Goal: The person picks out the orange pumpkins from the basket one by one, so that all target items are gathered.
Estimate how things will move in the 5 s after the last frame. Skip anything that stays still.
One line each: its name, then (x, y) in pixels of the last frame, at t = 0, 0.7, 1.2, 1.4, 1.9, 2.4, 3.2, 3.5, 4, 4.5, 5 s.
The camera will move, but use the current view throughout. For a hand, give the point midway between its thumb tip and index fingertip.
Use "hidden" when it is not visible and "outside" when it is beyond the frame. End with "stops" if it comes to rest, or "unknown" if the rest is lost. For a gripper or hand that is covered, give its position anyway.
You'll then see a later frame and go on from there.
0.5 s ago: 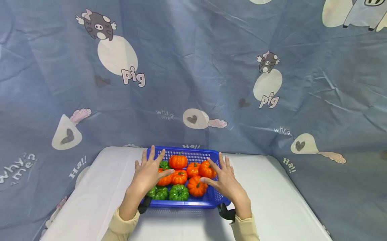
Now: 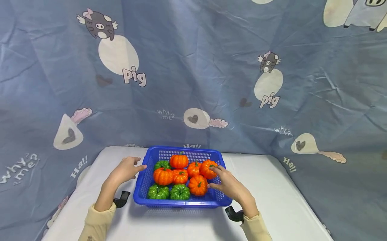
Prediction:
orange pumpkin: (198, 186) (198, 186) (199, 186) (198, 188) (198, 188) (199, 189) (201, 186) (203, 184) (231, 167) (247, 177) (244, 179)
left hand: (140, 163) (137, 171) stops
right hand: (204, 177) (199, 185) (198, 184) (197, 185) (196, 185) (197, 188) (200, 183) (202, 182) (228, 168) (245, 175) (243, 177)

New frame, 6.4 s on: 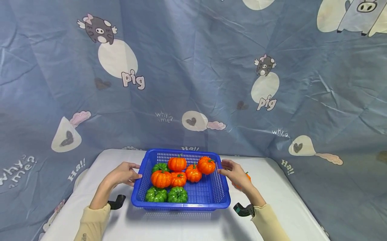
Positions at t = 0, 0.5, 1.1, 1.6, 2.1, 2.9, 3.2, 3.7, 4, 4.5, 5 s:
orange pumpkin: (206, 165) (206, 165) (205, 165) (204, 165) (203, 165) (204, 174) (217, 175) (242, 181) (241, 189) (239, 194) (240, 196)
right hand: (216, 165) (205, 170) (202, 169) (201, 165) (199, 166) (201, 171) (214, 174) (239, 182) (240, 188) (237, 193) (238, 193)

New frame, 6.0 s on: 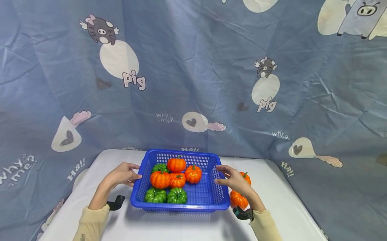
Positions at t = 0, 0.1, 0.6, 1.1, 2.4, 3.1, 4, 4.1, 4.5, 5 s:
orange pumpkin: (193, 175) (193, 175) (193, 175) (193, 174) (195, 171) (230, 168) (260, 186) stops
right hand: (211, 174) (207, 173) (197, 170) (191, 172) (193, 171) (229, 169) (259, 186) (258, 187) (259, 183) (225, 165)

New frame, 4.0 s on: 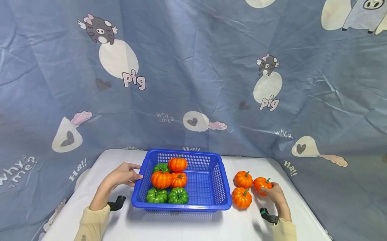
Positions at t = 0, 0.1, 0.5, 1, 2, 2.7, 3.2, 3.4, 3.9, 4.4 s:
orange pumpkin: (178, 165) (178, 165) (178, 165) (178, 165) (178, 165) (176, 164) (177, 167) (181, 167) (209, 177) (254, 191)
right hand: (262, 186) (261, 187) (261, 182) (227, 165) (180, 167) (175, 167) (177, 166) (179, 167) (209, 177) (253, 194)

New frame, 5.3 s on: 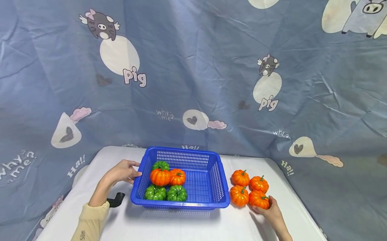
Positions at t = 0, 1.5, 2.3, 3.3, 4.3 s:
orange pumpkin: (177, 177) (177, 177) (177, 177) (196, 176) hidden
right hand: (257, 201) (181, 173) (175, 177) (196, 176) unknown

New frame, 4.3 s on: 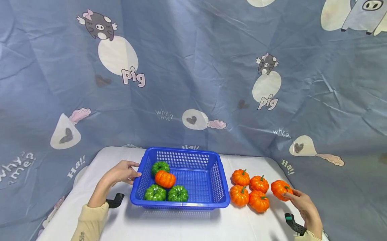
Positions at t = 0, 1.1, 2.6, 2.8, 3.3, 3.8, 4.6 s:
orange pumpkin: (165, 179) (165, 179) (163, 180) (165, 179) (177, 175) (219, 176) hidden

